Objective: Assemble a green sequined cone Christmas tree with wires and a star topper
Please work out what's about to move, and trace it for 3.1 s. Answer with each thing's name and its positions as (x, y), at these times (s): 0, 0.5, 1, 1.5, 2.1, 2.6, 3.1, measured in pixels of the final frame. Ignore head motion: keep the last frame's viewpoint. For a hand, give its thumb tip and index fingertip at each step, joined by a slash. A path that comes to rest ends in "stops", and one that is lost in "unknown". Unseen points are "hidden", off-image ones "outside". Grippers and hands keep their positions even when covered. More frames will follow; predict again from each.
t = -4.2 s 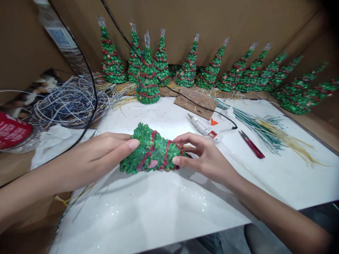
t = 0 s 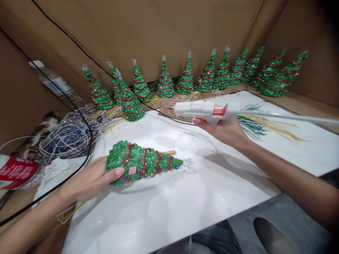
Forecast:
white hot glue gun: (209, 111) (202, 146) (202, 155) (201, 164) (201, 155) stops
left hand: (123, 168)/(131, 172) (128, 158)/(134, 166) unknown
right hand: (198, 118)/(197, 116) (201, 143)/(205, 144) (195, 141)/(201, 145) (199, 139)/(201, 147) (192, 140)/(197, 145) stops

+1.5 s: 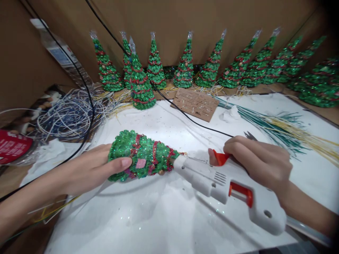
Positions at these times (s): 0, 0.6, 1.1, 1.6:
white hot glue gun: (228, 186) (227, 171) stops
right hand: (229, 150)/(229, 160) (215, 148)/(221, 155) stops

